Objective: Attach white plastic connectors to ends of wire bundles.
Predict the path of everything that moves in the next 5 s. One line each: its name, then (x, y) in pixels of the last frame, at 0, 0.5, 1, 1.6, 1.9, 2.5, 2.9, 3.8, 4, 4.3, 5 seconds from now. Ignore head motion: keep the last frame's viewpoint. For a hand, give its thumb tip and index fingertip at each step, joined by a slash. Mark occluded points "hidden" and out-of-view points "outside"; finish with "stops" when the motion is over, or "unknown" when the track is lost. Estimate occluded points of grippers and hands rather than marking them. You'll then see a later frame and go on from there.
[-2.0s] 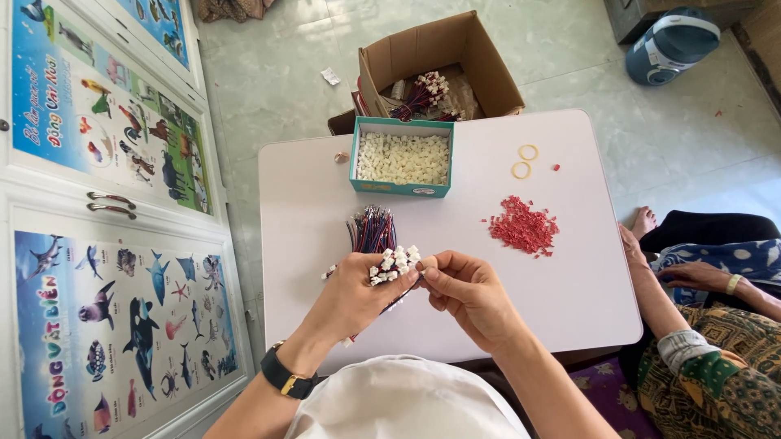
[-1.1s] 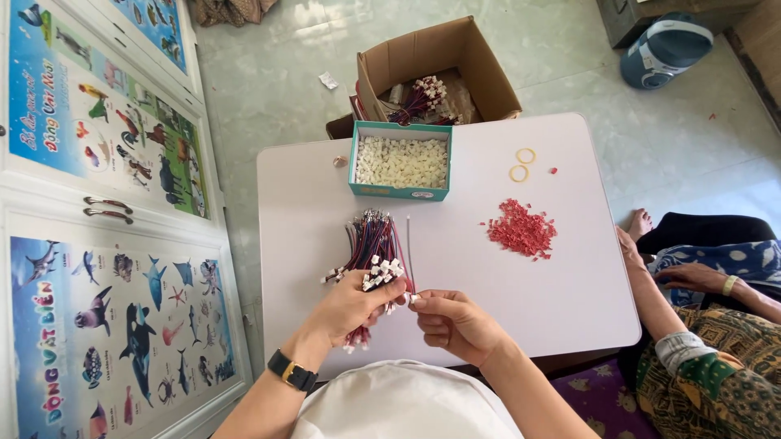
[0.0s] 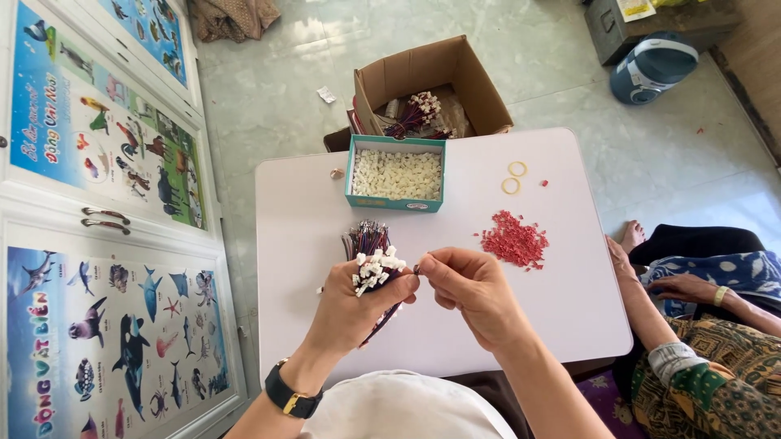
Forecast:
red and blue wire lead: (393, 307) (390, 315) (390, 319) (387, 323) (386, 324) (387, 325) (387, 325) (405, 303) (410, 297) (383, 308) hidden
left hand: (412, 280)/(413, 284) (413, 282)/(414, 283) (408, 282)/(411, 283) (411, 293)/(409, 299) (409, 295)/(409, 302) (412, 297)/(412, 302) (410, 296)/(408, 304) (412, 289)/(404, 299) (407, 291)/(397, 298) (403, 283)/(400, 292) (392, 278)/(382, 277)
right hand: (431, 261)/(419, 271) (431, 266)/(423, 271) (426, 270)/(418, 278) (448, 268)/(432, 270) (441, 278)/(428, 273) (435, 286)/(425, 285) (430, 287)/(423, 282) (438, 283)/(431, 275) (434, 286)/(425, 278) (420, 285)/(413, 277) (413, 280)/(413, 288)

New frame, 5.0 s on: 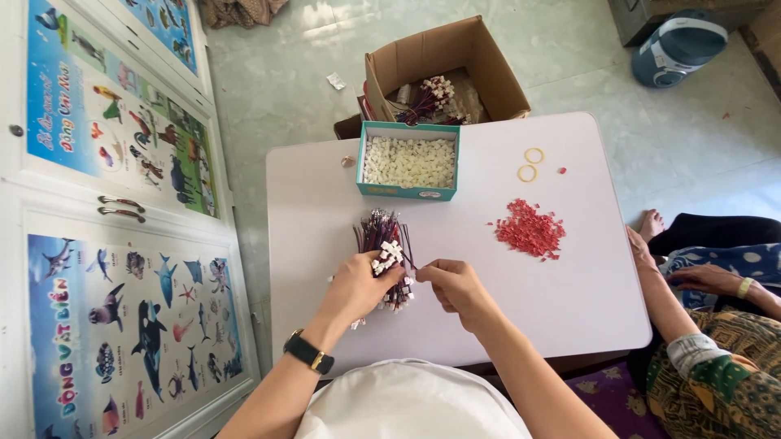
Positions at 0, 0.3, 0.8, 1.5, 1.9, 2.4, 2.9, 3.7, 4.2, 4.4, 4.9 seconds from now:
bundle of wires with white connectors on both ends: (384, 262) (386, 263) (369, 258) (378, 253) (397, 265) (386, 259) (396, 266) (398, 263) (401, 264) (405, 275) (392, 258)
red and blue wire lead: (409, 259) (419, 259) (420, 266) (416, 264) (420, 290) (378, 314) (400, 307) (402, 308) (402, 304) (408, 297) (423, 280)
left hand: (400, 270)/(389, 268) (415, 272)/(405, 282) (391, 259)/(390, 276) (409, 260)/(409, 265) (425, 279)/(423, 283) (413, 271)/(410, 276) (420, 281)/(418, 288) (419, 284)/(420, 290) (425, 277)/(423, 284) (423, 284)/(412, 277) (415, 273)/(409, 277)
right hand: (421, 272)/(421, 280) (436, 288)/(424, 304) (446, 298)/(430, 316) (430, 286)/(419, 291) (443, 258)/(432, 264) (447, 257)/(436, 249) (452, 264)/(435, 267) (446, 277)/(430, 267) (441, 272)/(430, 263) stops

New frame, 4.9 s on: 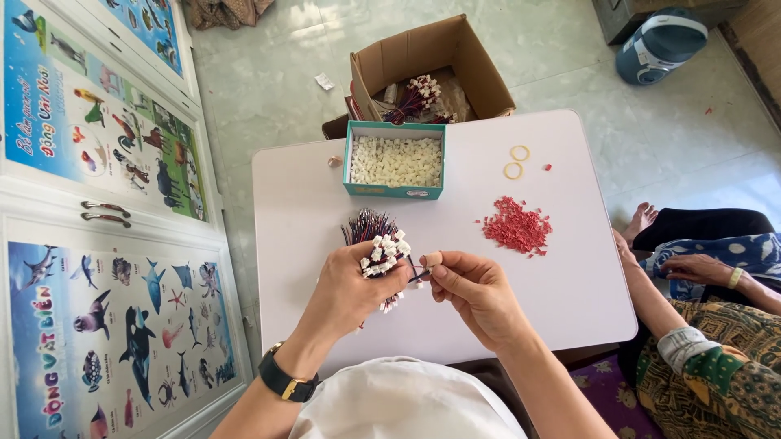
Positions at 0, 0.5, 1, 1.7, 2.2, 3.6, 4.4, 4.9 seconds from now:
bundle of wires with white connectors on both ends: (383, 257) (387, 263) (389, 263) (308, 267) (311, 256) (296, 259) stops
red and blue wire lead: hidden hidden hidden (408, 253) (440, 252) (363, 278) (383, 242) (374, 275)
left hand: (406, 271)/(400, 276) (409, 276)/(403, 283) (411, 278)/(405, 283) (326, 256)/(317, 260) (325, 253)/(291, 226) (343, 287)/(333, 283) (390, 269)/(396, 267) (374, 239)/(378, 237)
right hand: (439, 270)/(427, 261) (439, 272)/(427, 264) (432, 275)/(421, 268) (418, 283)/(430, 279) (448, 279)/(447, 280) (391, 266)/(386, 271) (401, 278)/(402, 282) (395, 304)/(392, 296)

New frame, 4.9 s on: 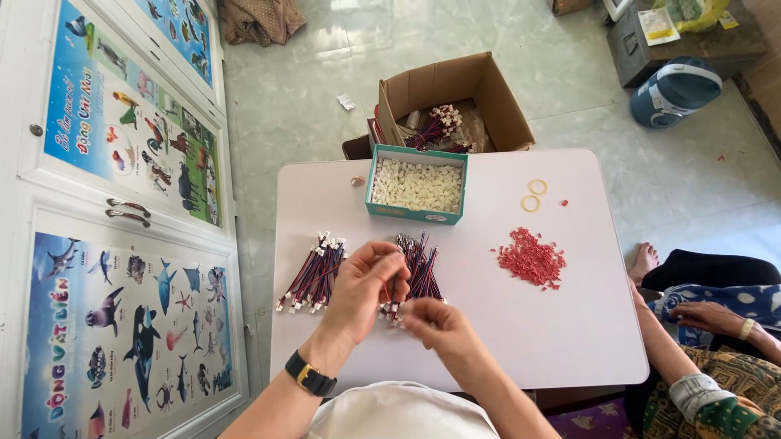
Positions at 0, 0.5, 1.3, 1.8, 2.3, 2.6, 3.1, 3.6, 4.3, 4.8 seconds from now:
red and blue wire lead: (390, 293) (422, 290) (431, 298) (431, 295) (425, 301) (419, 302) (418, 298) (390, 327) (320, 266) hidden
left hand: (394, 257)/(399, 255) (420, 279)/(421, 280) (429, 290)/(428, 297) (428, 289)/(425, 299) (424, 294)/(417, 305) (420, 291)/(415, 300) (417, 290)/(416, 295) (419, 296)/(413, 312) (322, 252)/(315, 258) (377, 280)/(374, 281)
right hand: (407, 322)/(404, 315) (442, 275)/(431, 275) (451, 282)/(441, 275) (451, 285)/(443, 275) (444, 293)/(435, 284) (433, 295)/(424, 286) (445, 293)/(445, 262) (440, 295)/(441, 268) (429, 196)/(429, 175) (428, 182)/(427, 179)

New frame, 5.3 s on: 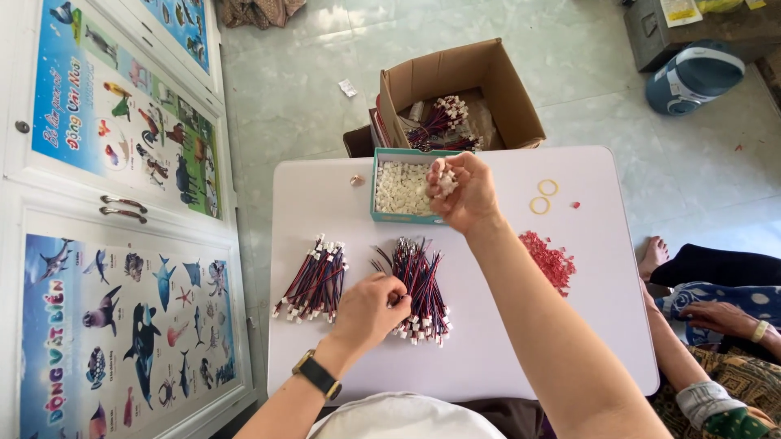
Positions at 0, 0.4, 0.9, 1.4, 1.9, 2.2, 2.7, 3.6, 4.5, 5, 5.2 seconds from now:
red and blue wire lead: (399, 278) (402, 273) (408, 268) (389, 340) (423, 314) (429, 318) (432, 322) (433, 321) (434, 312) stops
handful of white connectors: (444, 182) (454, 269) (457, 285) (461, 304) (465, 326) (470, 337) (474, 342) hidden (472, 341) stops
left hand: (405, 301)/(397, 298) (397, 293)/(400, 296) (417, 311)/(421, 310) (401, 291)/(407, 297) (425, 311)/(427, 321) (424, 317)/(425, 331) (429, 321)/(426, 336) (429, 322)/(426, 335) (433, 318)/(426, 314) (428, 314)/(420, 311) (426, 309)/(416, 308)
right hand: (450, 161)/(443, 168) (448, 242)/(433, 257) (432, 310)/(424, 315) (432, 319)/(422, 324) (455, 297)/(435, 300) (455, 308)/(442, 292) (457, 311)/(451, 298) (455, 313)/(448, 304) (455, 307)/(448, 298) (455, 309)/(449, 299) (450, 310)/(441, 302)

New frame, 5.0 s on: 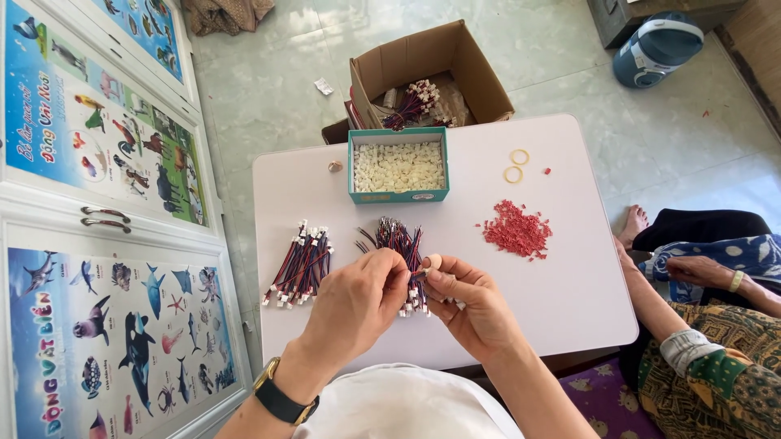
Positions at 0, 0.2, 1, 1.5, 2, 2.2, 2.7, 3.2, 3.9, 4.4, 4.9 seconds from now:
red and blue wire lead: (411, 276) (410, 275) (382, 282) (385, 275) (385, 251) (391, 268) stops
red and blue wire lead: hidden hidden (411, 277) (408, 277) (386, 304) (419, 274) (420, 279) (419, 282) (420, 286) stops
left hand: (405, 276)/(397, 274) (403, 272)/(393, 271) (393, 292)/(390, 287) (403, 289)/(403, 293) (403, 258)/(405, 260) (414, 277)/(411, 284) (414, 280)/(413, 286) (410, 285)/(405, 299) (410, 290)/(406, 303) (411, 292)/(403, 304) (408, 288)/(395, 300)
right hand: (434, 273)/(428, 264) (428, 273)/(421, 267) (421, 297)/(409, 305) (405, 299)/(402, 308) (423, 280)/(413, 286) (446, 257)/(433, 264) (447, 257)/(435, 278) (444, 266)/(434, 273) (440, 275)/(428, 273) (438, 278)/(427, 274) (430, 282)/(420, 275)

